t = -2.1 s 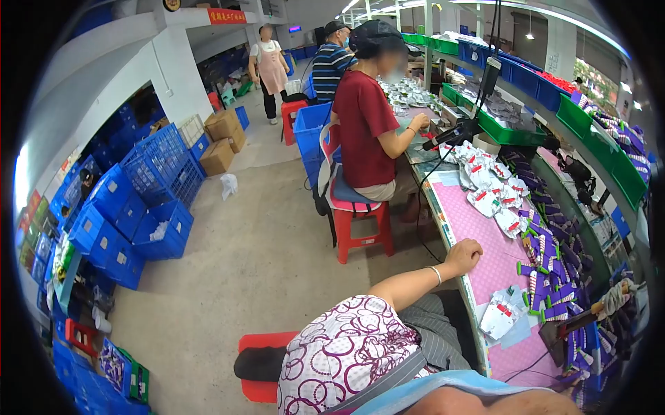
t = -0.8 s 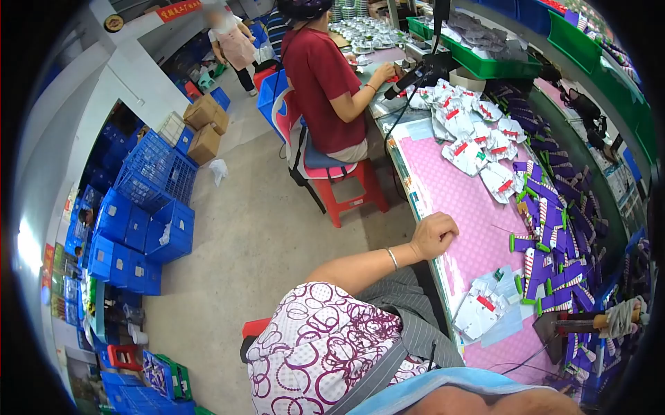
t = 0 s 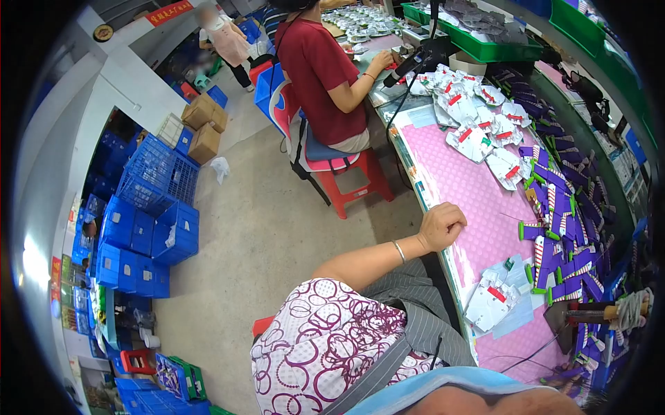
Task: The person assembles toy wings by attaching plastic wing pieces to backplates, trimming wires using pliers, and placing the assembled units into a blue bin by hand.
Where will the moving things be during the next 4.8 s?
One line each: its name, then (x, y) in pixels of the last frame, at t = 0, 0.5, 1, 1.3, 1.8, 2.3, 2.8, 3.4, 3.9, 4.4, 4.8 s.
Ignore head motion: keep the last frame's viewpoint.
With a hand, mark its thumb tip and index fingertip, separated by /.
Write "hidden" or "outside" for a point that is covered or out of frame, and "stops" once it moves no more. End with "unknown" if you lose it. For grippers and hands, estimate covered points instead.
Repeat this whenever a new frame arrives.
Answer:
purple striped toy wing: hidden (566, 369) (566, 369) (559, 383) (505, 336) (508, 335) (515, 348) (513, 351) (508, 351) (497, 350) (498, 349)
blue-handled pliers: hidden hidden hidden (560, 398) (500, 350) (495, 347) (492, 354) (501, 356) (495, 358) (506, 352) (511, 345)
left hand: (456, 222)/(460, 224) (457, 223)/(459, 225) (494, 325)/(502, 324) (488, 330)/(500, 325) (481, 325)/(495, 323) (483, 304)/(505, 272) (499, 327)/(516, 285) (504, 319)/(515, 283) (503, 318)/(516, 282) (503, 319)/(515, 286) (506, 321)/(520, 288)
right hand: (577, 378)/(583, 366) (577, 369)/(578, 356) (578, 371)/(579, 358) (559, 386)/(566, 381) (500, 347)/(508, 337) (493, 347)/(501, 336) (500, 350)/(504, 345) (507, 354)/(512, 346) (501, 353)/(508, 347) (500, 350)/(514, 339) (505, 348)/(520, 326)

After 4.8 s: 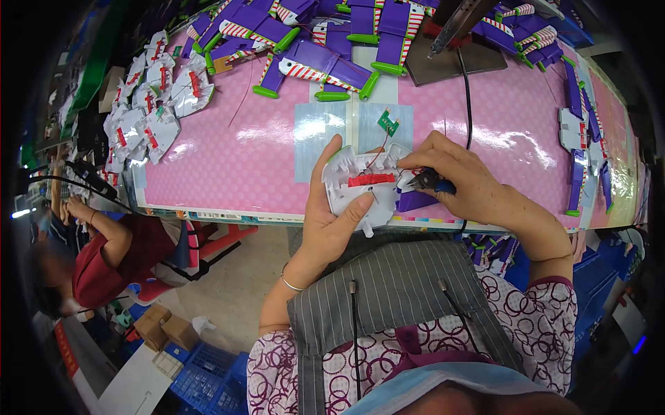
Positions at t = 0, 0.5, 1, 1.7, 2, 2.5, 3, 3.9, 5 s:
white backplate with red clip: (366, 187) (363, 144) (368, 142) (373, 126) (368, 91) (371, 63) (370, 61) (374, 63) (406, 172)
purple striped toy wing: (424, 197) (427, 176) (436, 176) (432, 172) (436, 142) (438, 121) (441, 120) (447, 120) (457, 203)
blue-handled pliers: (428, 182) (435, 153) (441, 133) (440, 114) (440, 88) (442, 70) (441, 70) (441, 72) (453, 152)
left hand: (372, 196)/(337, 138) (400, 171)/(383, 138) (405, 173)/(388, 138) (403, 146)/(388, 120) (405, 110)/(392, 88) (405, 78)/(389, 57) (406, 77)/(388, 58) (412, 76)/(397, 60) (295, 90)/(268, 70)
right hand: (430, 183)/(402, 162) (428, 162)/(423, 132) (451, 146)/(462, 125) (467, 110)/(464, 102) (460, 93)/(460, 87) (453, 89)/(458, 75) (455, 91)/(459, 75) (454, 87)/(458, 74) (474, 145)/(472, 141)

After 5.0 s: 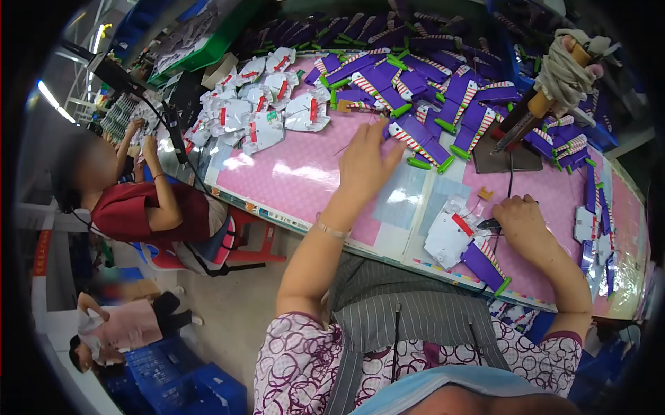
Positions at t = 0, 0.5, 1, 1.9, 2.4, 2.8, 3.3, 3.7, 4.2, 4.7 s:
white backplate with red clip: (453, 234) (453, 234) (452, 244) (448, 262) (443, 260) (441, 236) (453, 247) (451, 245) (460, 189) (463, 183)
purple striped toy wing: (485, 265) (485, 265) (491, 267) (495, 270) (491, 271) (484, 266) (486, 276) (482, 280) (495, 236) (499, 236)
blue-handled pliers: (490, 225) (520, 229) (481, 224) (477, 228) (473, 228) (493, 211) (490, 217) (487, 216) (499, 175) (503, 174)
purple striped toy wing: (419, 141) (378, 205) (412, 244) (423, 247) (418, 244) (420, 197) (428, 204) (431, 198) (458, 139) (464, 130)
left hand: (400, 149)/(386, 126) (365, 205)/(358, 186) (408, 232)/(411, 223) (434, 242)/(425, 232) (429, 239)/(416, 231) (387, 225)/(396, 218) (451, 223)/(457, 211) (452, 218)/(457, 209) (465, 153)/(474, 157) (460, 145)/(479, 150)
right hand: (506, 222)/(505, 219) (509, 230)/(506, 213) (482, 235)/(470, 208) (484, 238)/(477, 224) (482, 236)/(474, 221) (490, 221)/(485, 213) (506, 218)/(508, 211) (505, 223)/(505, 217) (514, 189)/(512, 181) (513, 196)/(512, 186)

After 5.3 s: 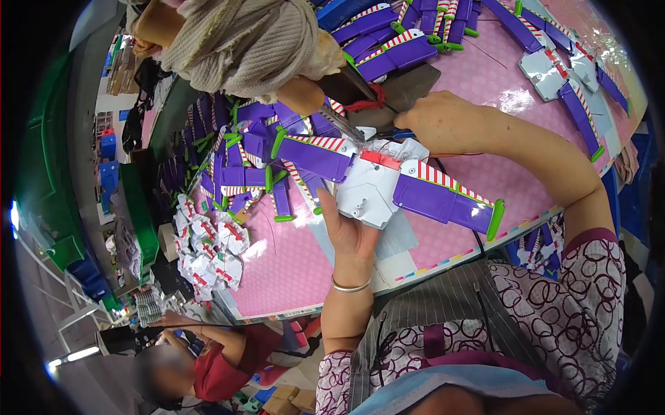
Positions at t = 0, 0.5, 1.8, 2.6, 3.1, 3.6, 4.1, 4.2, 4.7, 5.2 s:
white backplate with red clip: (372, 182) (373, 187) (447, 230) (447, 230) (447, 230) (508, 192) (525, 89) (532, 90) (530, 85) (530, 85)
purple striped toy wing: (447, 198) (447, 202) (501, 235) (501, 235) (501, 235) (544, 217) (558, 134) (565, 128) (569, 124) (569, 124)
blue-handled pliers: (395, 135) (396, 136) (444, 201) (435, 203) (441, 198) (549, 174) (562, 84) (566, 79) (449, 78) (455, 89)
purple striped toy wing: (315, 156) (314, 157) (382, 234) (382, 234) (382, 234) (454, 163) (481, 41) (492, 42) hidden hidden
bunch of purple toy wings: hidden hidden hidden (302, 36) (303, 40) (299, 42) (262, 45) (262, 39) outside outside
bunch of purple toy wings: hidden hidden hidden hidden hidden hidden hidden (166, 107) (166, 107) (235, 62)
left hand: (315, 191)/(343, 154) (316, 200)/(347, 160) (339, 271)/(335, 243) (302, 35)/(281, 14) (298, 51)/(289, 28) (308, 62)/(287, 27) (253, 70)/(233, 44) (249, 75)/(237, 41) (309, 30)/(307, 22) (247, 78)/(249, 55)
right hand: (419, 141)/(414, 131) (425, 138)/(414, 132) (464, 205)/(467, 191) (455, 198)/(454, 190) (457, 201)/(452, 189) (536, 178)/(531, 168) (557, 88)/(551, 76) (559, 80)/(556, 68) (459, 76)/(438, 57) (457, 81)/(435, 60)

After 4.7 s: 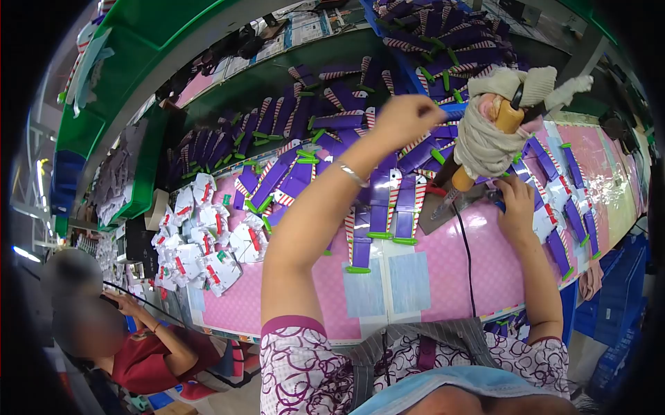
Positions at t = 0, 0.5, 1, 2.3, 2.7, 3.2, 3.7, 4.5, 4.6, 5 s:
bunch of purple toy wings: (348, 104) (352, 96) (382, 88) (333, 229) (341, 253) stops
bunch of purple toy wings: (281, 116) (281, 116) (281, 116) (281, 116) (281, 116) (285, 111) (289, 108) (313, 90) (305, 86) (268, 192)
left hand: (440, 121)/(434, 110) (339, 112)/(349, 93) (392, 75)/(377, 66) (342, 244)/(320, 201) (297, 163)/(279, 154) (297, 112)/(261, 93) (303, 111)/(262, 86) (306, 112)/(292, 70) (294, 107)/(282, 69) (277, 224)/(247, 183)
right hand: (504, 200)/(500, 183) (500, 202)/(497, 184) (494, 206)/(494, 186) (498, 203)/(493, 187) (498, 203)/(493, 185) (492, 209)/(491, 195) (495, 209)/(497, 203) (494, 210)/(496, 200) (494, 206)/(495, 191) (496, 207)/(492, 188)

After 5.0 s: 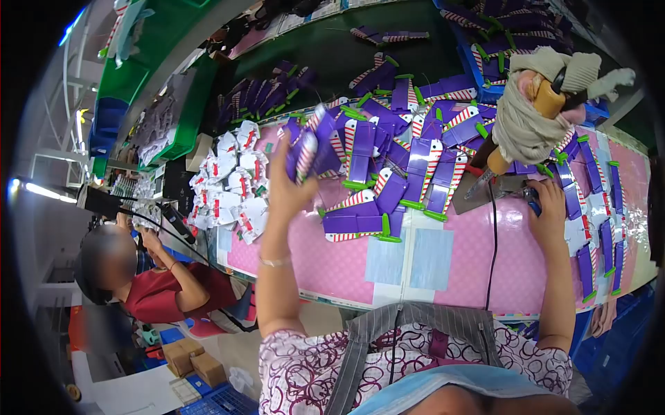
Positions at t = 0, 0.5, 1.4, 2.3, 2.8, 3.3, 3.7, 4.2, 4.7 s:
bunch of purple toy wings: (311, 145) (337, 183) (327, 201) stops
bunch of purple toy wings: (384, 37) (384, 37) (393, 31) (394, 73) (371, 52) (368, 191) (353, 200) stops
white backplate with red clip: (255, 216) (255, 216) (255, 216) (255, 216) (255, 216) (255, 216) (255, 216) (255, 216) (268, 209)
left hand: (313, 175)/(288, 132) (380, 231)/(335, 183) (399, 45)/(393, 36) (398, 78)/(384, 54) (378, 55)/(370, 25) (375, 203)/(345, 155) (373, 275)/(358, 250) (388, 255)/(369, 246) (290, 196)/(273, 164)
right hand: (534, 204)/(533, 183) (533, 206)/(533, 184) (532, 216)/(541, 197) (534, 203)/(534, 183) (534, 203)/(534, 183) (532, 209)/(529, 191) (534, 204)/(531, 185) stops

